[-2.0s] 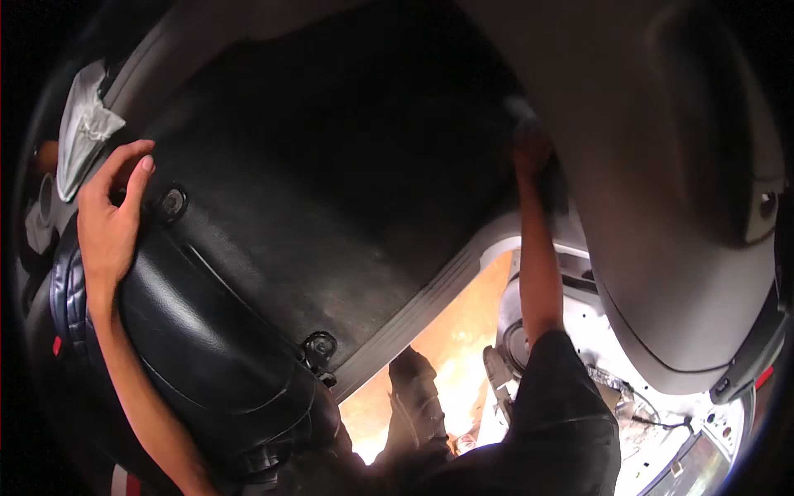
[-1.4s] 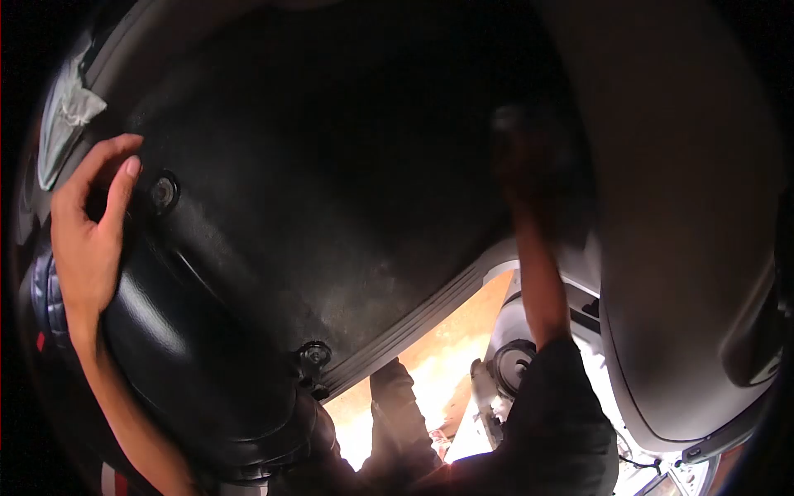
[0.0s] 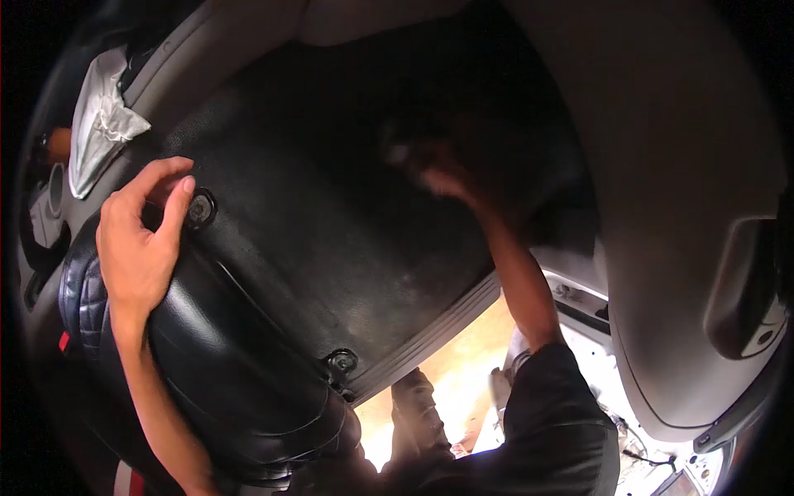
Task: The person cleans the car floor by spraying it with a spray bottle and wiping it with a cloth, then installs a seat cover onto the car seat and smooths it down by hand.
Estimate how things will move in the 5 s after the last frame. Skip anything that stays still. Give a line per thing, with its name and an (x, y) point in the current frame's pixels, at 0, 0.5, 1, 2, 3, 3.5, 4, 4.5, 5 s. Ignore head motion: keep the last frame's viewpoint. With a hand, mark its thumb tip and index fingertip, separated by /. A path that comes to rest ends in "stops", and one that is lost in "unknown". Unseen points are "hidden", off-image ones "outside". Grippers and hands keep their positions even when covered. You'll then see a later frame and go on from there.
small grey wiping cloth: (402, 151) (444, 128) (498, 163) (493, 131) (398, 362) (382, 350) (353, 349) (305, 346) (221, 333)
left hand: (184, 180)/(180, 165) (187, 182)/(181, 168) (188, 182)/(184, 169) (191, 187)/(188, 171) (186, 192)/(185, 176) (219, 325)/(162, 286) (209, 456)/(183, 452) (202, 463)/(183, 459) (202, 458)/(200, 469)
right hand: (411, 163)/(408, 147) (451, 164)/(450, 143) (488, 191)/(493, 175) (486, 151)/(495, 143) (410, 383)/(390, 370) (384, 374)/(376, 351) (446, 363)/(447, 346) (456, 344)/(439, 329) (259, 363)/(250, 318)

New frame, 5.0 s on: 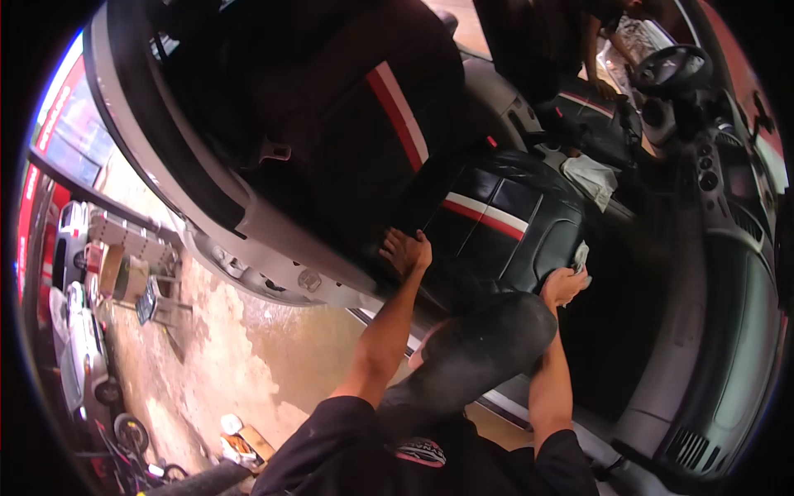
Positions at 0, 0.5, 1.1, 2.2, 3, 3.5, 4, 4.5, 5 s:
left hand: (416, 233)/(389, 227) (419, 242)/(402, 228) (376, 252)/(368, 260) (434, 318)/(426, 305) (421, 298)/(408, 281) (436, 316)/(428, 300) (423, 311)/(412, 290) (415, 297)/(393, 273) (414, 302)/(401, 280)

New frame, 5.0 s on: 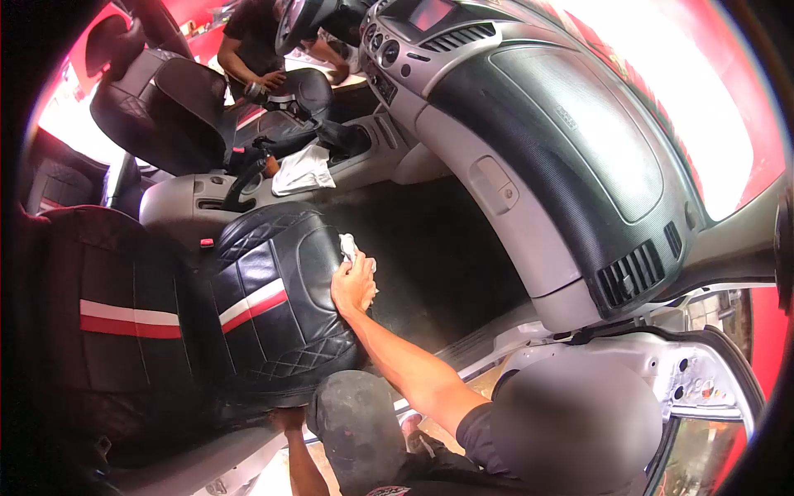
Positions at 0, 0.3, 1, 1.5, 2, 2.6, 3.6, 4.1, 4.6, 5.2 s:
small grey wiping cloth: (349, 248) (356, 249) (294, 315) (292, 329) (293, 336) (293, 333) (310, 311) (300, 324) (296, 314) (339, 281)
left hand: (303, 401)/(279, 397) (302, 402)/(287, 393) (326, 409)/(318, 400) (288, 406)/(280, 402) (297, 425)/(279, 412) (322, 434)/(309, 420) (348, 451)/(344, 439) (357, 462)/(345, 458) (310, 409)/(297, 397) (293, 407)/(289, 408)

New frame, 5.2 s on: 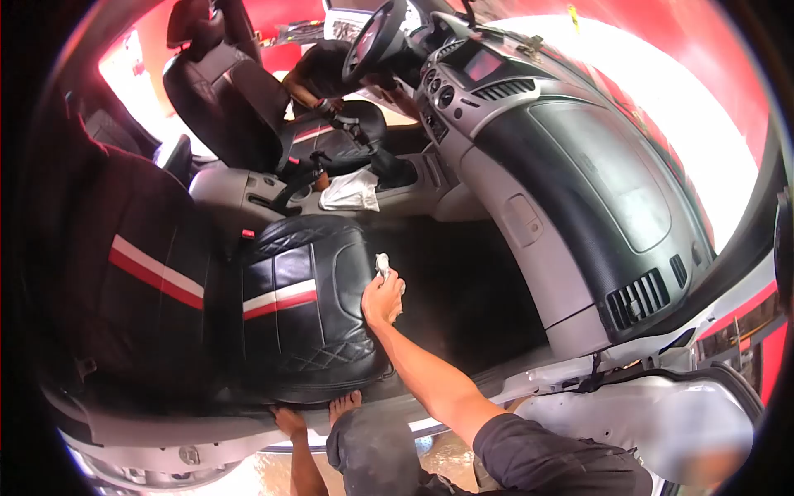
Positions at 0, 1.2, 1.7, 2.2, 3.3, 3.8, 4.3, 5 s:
small grey wiping cloth: (382, 265) (382, 266) (382, 266) (382, 266) (435, 325) stops
left hand: (291, 410)/(287, 411) (256, 354)/(250, 355) (234, 336)/(234, 344) (227, 332)/(230, 341) stops
right hand: (381, 277)/(389, 271) (380, 277)/(388, 273) (380, 277)/(389, 273) (380, 277)/(389, 272) (383, 263)/(389, 265) (370, 262)/(378, 269) stops

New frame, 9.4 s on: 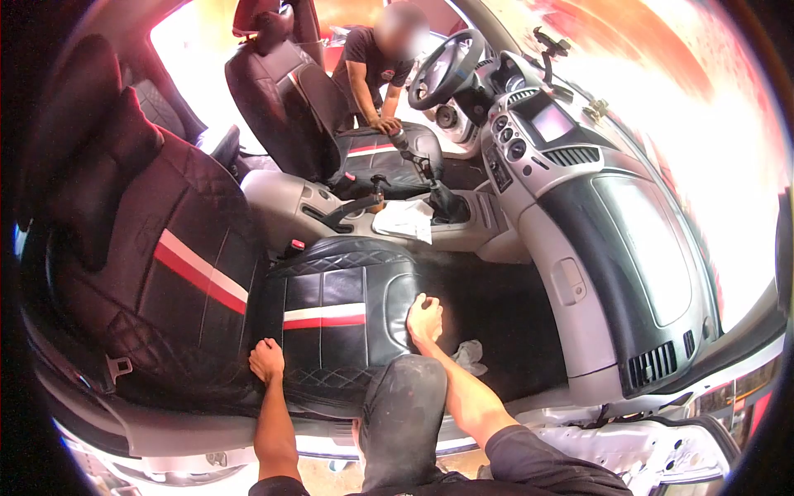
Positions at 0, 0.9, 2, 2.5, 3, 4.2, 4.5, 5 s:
right hand: (422, 295)/(429, 302) (421, 293)/(428, 300) (419, 359)/(419, 349) (500, 291)/(491, 302) (638, 201)/(645, 212) (626, 177)/(638, 194) (626, 177)/(635, 191) (628, 179)/(633, 189)

